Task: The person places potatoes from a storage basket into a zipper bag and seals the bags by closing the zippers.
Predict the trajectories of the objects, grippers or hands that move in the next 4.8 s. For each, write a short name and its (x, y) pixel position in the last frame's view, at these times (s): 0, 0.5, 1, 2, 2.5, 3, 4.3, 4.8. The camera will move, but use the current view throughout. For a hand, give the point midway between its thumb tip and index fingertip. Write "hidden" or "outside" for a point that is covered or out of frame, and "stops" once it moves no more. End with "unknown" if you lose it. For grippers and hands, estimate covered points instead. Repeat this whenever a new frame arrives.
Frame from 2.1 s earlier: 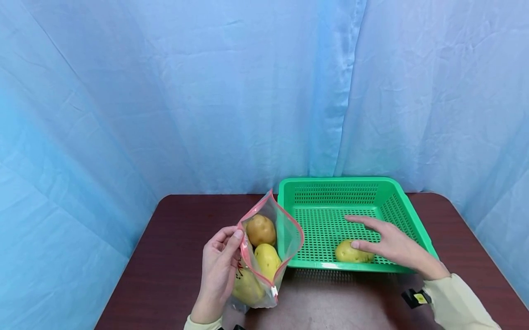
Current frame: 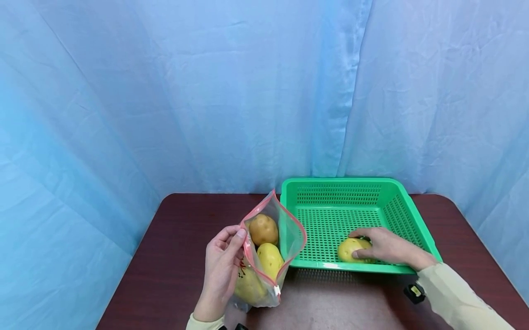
yellow potato: (355, 250) (355, 237) (353, 232) (337, 226) (312, 229) (281, 230) (253, 242) (252, 245)
left hand: (250, 230) (250, 229) (251, 229) (252, 229) (252, 228) (251, 229) (240, 229) (238, 231)
right hand: (351, 245) (355, 231) (356, 226) (345, 224) (320, 228) (286, 229) (301, 224) (296, 227)

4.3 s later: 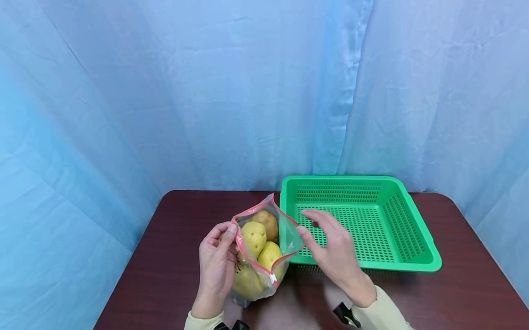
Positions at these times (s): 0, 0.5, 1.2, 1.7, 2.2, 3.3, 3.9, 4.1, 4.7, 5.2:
yellow potato: (253, 238) (252, 241) (246, 245) (246, 246) (246, 246) (233, 250) (239, 247) (245, 247) stops
clear Toy Story zipper bag with red seal: (263, 250) (261, 250) (255, 248) (255, 249) (254, 249) (236, 246) (238, 249) (239, 247) (241, 246) (244, 245)
left hand: (241, 225) (238, 228) (237, 232) (227, 224) (239, 191) (188, 201) (181, 217) (184, 218) (188, 205) (228, 204)
right hand: (300, 221) (296, 224) (276, 213) (295, 249) (284, 282) (293, 244) (296, 223) stops

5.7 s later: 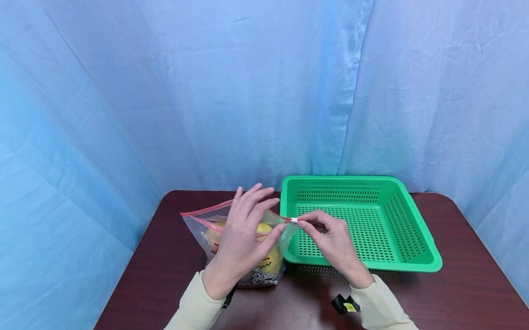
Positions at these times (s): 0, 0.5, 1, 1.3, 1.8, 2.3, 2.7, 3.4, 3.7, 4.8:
left hand: (286, 212) (299, 220) (300, 224) (299, 224) (298, 224) (297, 225) (295, 224) (295, 225) (292, 226) (284, 226)

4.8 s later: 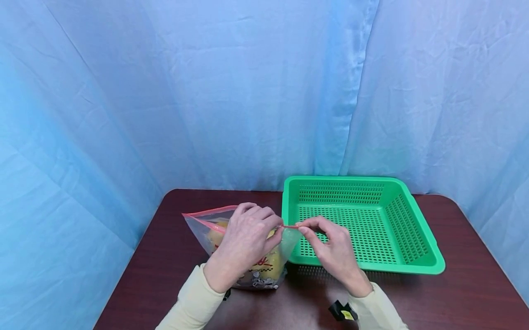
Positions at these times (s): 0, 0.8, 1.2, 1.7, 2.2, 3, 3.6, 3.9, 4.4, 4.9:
left hand: (286, 227) (278, 226) (276, 226) (274, 227) (271, 227) (264, 226) (259, 227) (258, 227) (261, 227) (256, 227)

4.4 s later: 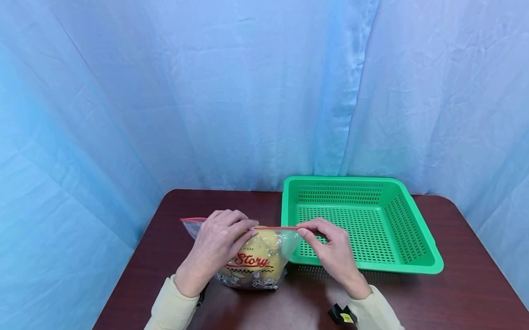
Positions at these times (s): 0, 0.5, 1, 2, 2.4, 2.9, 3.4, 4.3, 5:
left hand: (261, 227) (256, 226) (252, 227) (243, 224) (241, 225) (236, 224) (232, 224) (228, 224) (224, 225)

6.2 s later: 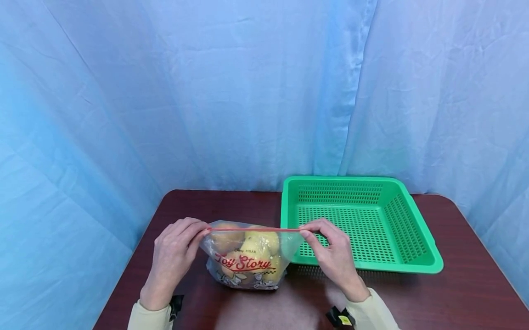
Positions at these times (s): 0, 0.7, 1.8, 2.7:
left hand: (215, 228) (210, 226) (199, 227) (231, 232)
right hand: (304, 230) (304, 230) (305, 229) (287, 236)

